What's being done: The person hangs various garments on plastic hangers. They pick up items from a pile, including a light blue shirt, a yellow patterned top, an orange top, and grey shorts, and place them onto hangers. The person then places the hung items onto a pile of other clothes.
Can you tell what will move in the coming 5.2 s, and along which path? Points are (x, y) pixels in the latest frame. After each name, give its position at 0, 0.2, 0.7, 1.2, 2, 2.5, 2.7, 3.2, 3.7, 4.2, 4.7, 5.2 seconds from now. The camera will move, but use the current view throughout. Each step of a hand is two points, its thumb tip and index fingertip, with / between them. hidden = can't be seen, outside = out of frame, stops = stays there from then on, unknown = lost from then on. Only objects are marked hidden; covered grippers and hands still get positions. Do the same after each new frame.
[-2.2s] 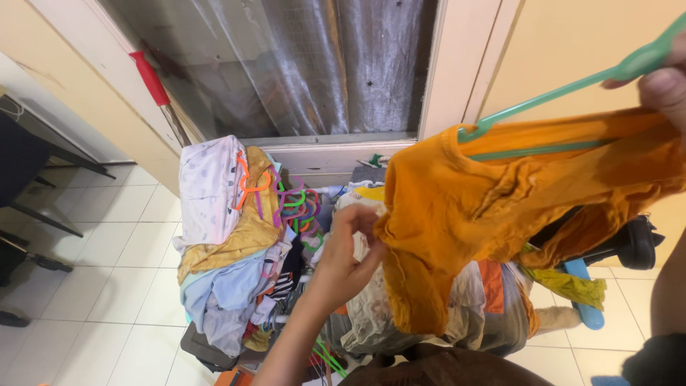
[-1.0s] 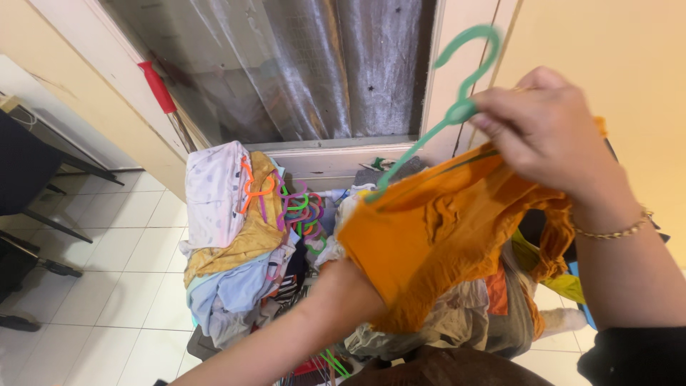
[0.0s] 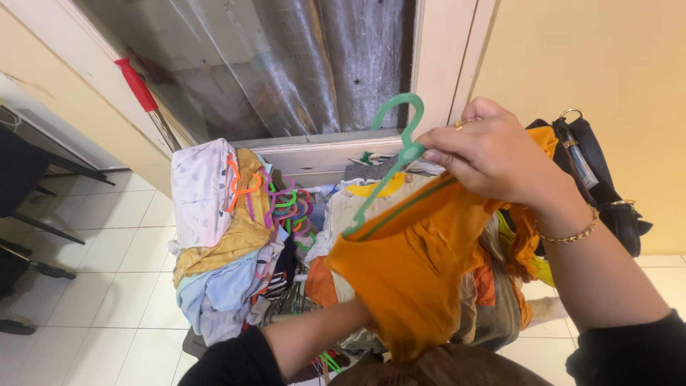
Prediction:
mustard yellow long-sleeve top: (429, 263) (430, 269) (415, 260) (373, 263) (412, 245) (418, 247) (418, 246) (419, 245) (416, 250) stops
teal green plastic hanger: (413, 172) (424, 175) (464, 175) (458, 180) (377, 206) stops
left hand: (422, 310)/(443, 289) (431, 331)/(453, 312) (366, 304)/(392, 267) (98, 284)/(103, 278) (328, 256)/(329, 248) (339, 271)/(338, 260) (335, 265)/(325, 266) (314, 274)/(320, 265) (337, 266)/(334, 269) (302, 260)/(309, 268) (331, 276)/(314, 266) (317, 280)/(320, 274)
right hand: (431, 161)/(424, 148) (442, 166)/(432, 153) (479, 174)/(464, 169) (485, 182)/(470, 173) (344, 266)/(350, 261) (340, 258)/(350, 243) (345, 265)/(353, 257) (367, 237)/(360, 239) (344, 255)/(346, 257) (351, 301)/(351, 291) (353, 252)/(354, 254) (338, 275)/(346, 258)

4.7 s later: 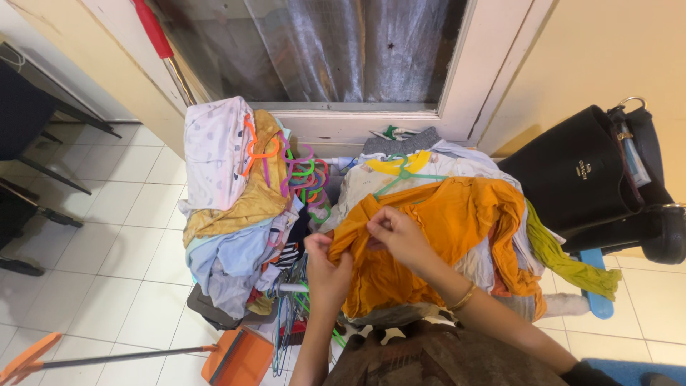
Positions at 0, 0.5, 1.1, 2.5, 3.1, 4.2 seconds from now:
mustard yellow long-sleeve top: (437, 231) (434, 231) (433, 232) (438, 232) (434, 232) (408, 255)
left hand: (346, 248)/(329, 237) (329, 251)/(333, 245) (343, 251)/(323, 243) (369, 256)/(359, 236) (356, 278)/(349, 253) (284, 285)/(297, 272)
right hand: (370, 225)/(371, 227) (353, 248)/(362, 231) (360, 253)/(362, 233) (377, 263)/(374, 249) (376, 275)/(372, 257) (373, 201)/(363, 186)

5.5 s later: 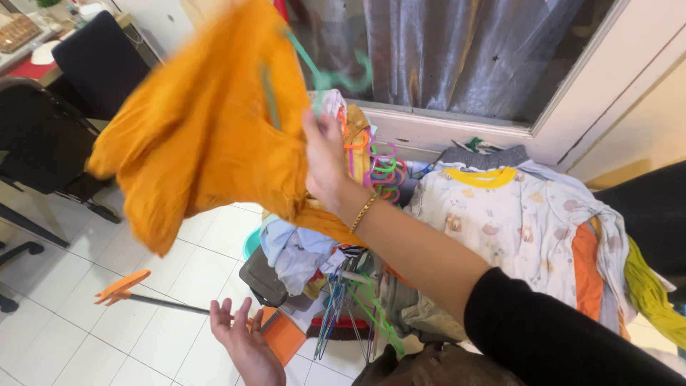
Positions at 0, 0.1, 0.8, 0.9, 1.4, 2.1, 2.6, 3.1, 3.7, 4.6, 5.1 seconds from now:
mustard yellow long-sleeve top: (214, 129) (241, 160) (298, 180) stops
teal green plastic hanger: (311, 84) (328, 131) (343, 157) stops
white patterned shirt with yellow collar: (498, 231) (498, 231) (498, 231) (498, 231) (498, 231) (498, 231) (498, 231) (485, 254) (479, 254) (521, 258) (499, 270)
lime green plastic hanger: (375, 311) (375, 311) (375, 311) (380, 315) (350, 310) (358, 298) (502, 178) (608, 181) (565, 176) (512, 173) (473, 196)
left hand: (238, 309)/(213, 303) (247, 304)/(222, 295) (368, 301)/(358, 303) (380, 302)/(364, 308) (343, 317)/(343, 322) (338, 318)/(335, 321) (516, 286)/(505, 267) (482, 179)/(470, 177) (458, 175)/(450, 171) (472, 196)/(466, 163) (462, 207)/(467, 177)
right hand: (311, 118)/(310, 116) (326, 147)/(328, 147) (436, 267)/(434, 256) (431, 271)/(429, 262) (406, 272)/(402, 267) (401, 303)/(394, 302) (523, 211)/(511, 200) (623, 217)/(614, 209) (581, 204)/(574, 200) (521, 187)/(523, 186) (478, 207)/(474, 204)

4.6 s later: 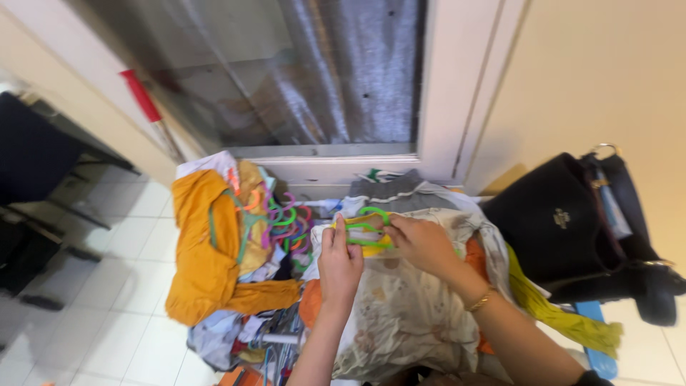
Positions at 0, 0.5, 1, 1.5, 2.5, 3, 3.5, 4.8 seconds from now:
white patterned shirt with yellow collar: (402, 300) (379, 320) (367, 332) (369, 327) (374, 313) (382, 320) (385, 328) (426, 333)
lime green plastic hanger: (364, 227) (338, 254) (364, 261) (372, 240) (379, 244) (389, 245) (368, 255) (500, 246)
left hand: (351, 246)/(338, 215) (331, 267)/(325, 239) (325, 267)/(319, 244) (311, 260)/(315, 251) (300, 285)/(302, 272) (301, 294)/(310, 273) (331, 298)/(330, 292) (332, 292)/(344, 274)
right hand: (385, 233)/(390, 230) (349, 261)/(350, 256) (384, 258)/(377, 250) (362, 294)/(353, 282) (424, 247)/(425, 228) (459, 231)/(467, 229) (380, 280)/(388, 248) (557, 217)/(587, 201)

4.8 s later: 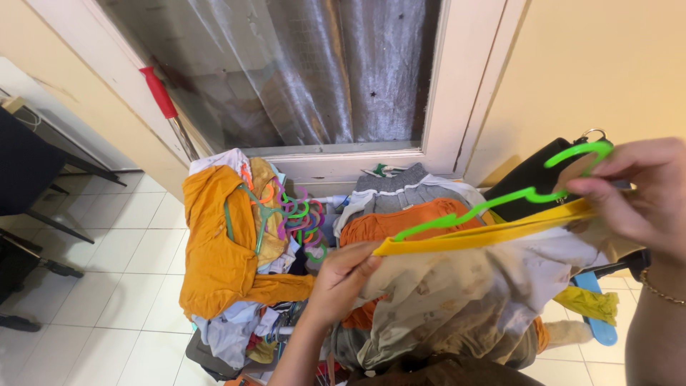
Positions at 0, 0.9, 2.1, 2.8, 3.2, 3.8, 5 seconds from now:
white patterned shirt with yellow collar: (472, 289) (457, 262) outside (217, 235) stops
lime green plastic hanger: (536, 206) (551, 136) (95, 124) (261, 210) stops
bright orange top: (402, 227) (402, 227) (402, 227) (402, 227) (402, 227) (402, 227) (425, 259)
pale pink plastic hanger: hidden hidden hidden (326, 356) (320, 352) (276, 382) (526, 197)
left hand: (380, 259)/(388, 243) (326, 224)/(308, 162) (64, 379)/outside (327, 355)/(324, 347) (319, 360)/(317, 357) outside (396, 223)/(388, 217)
right hand: (581, 181)/(607, 165) (586, 101)/(584, 103) (116, 151)/(116, 135) (343, 270)/(345, 261) (352, 277)/(350, 264) (321, 315)/(317, 308) (525, 187)/(518, 181)

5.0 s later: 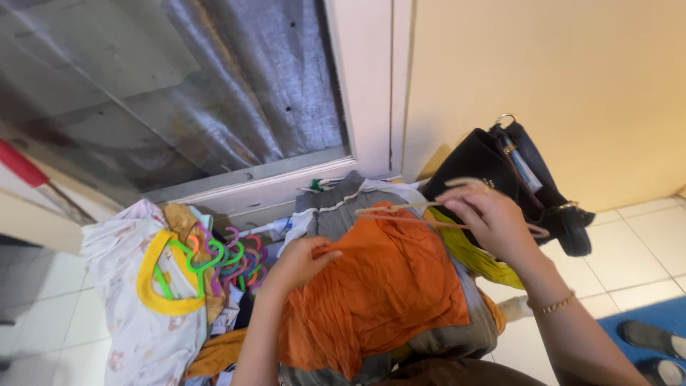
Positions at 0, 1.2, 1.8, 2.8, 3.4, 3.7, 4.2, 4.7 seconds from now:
bright orange top: (370, 289) (342, 323) outside outside outside (263, 372) outside outside
pale pink plastic hanger: (450, 214) (309, 274) (216, 338) (154, 376) (173, 374) (183, 379) (221, 374) (246, 383)
left hand: (337, 253)/(330, 246) (278, 311)/(275, 296) outside/(170, 373) outside outside outside outside outside
right hand: (447, 204)/(441, 197) (396, 212)/(403, 202) (329, 345)/(319, 328) (350, 309)/(343, 312) (349, 344)/(323, 342) (344, 311)/(331, 305) outside outside

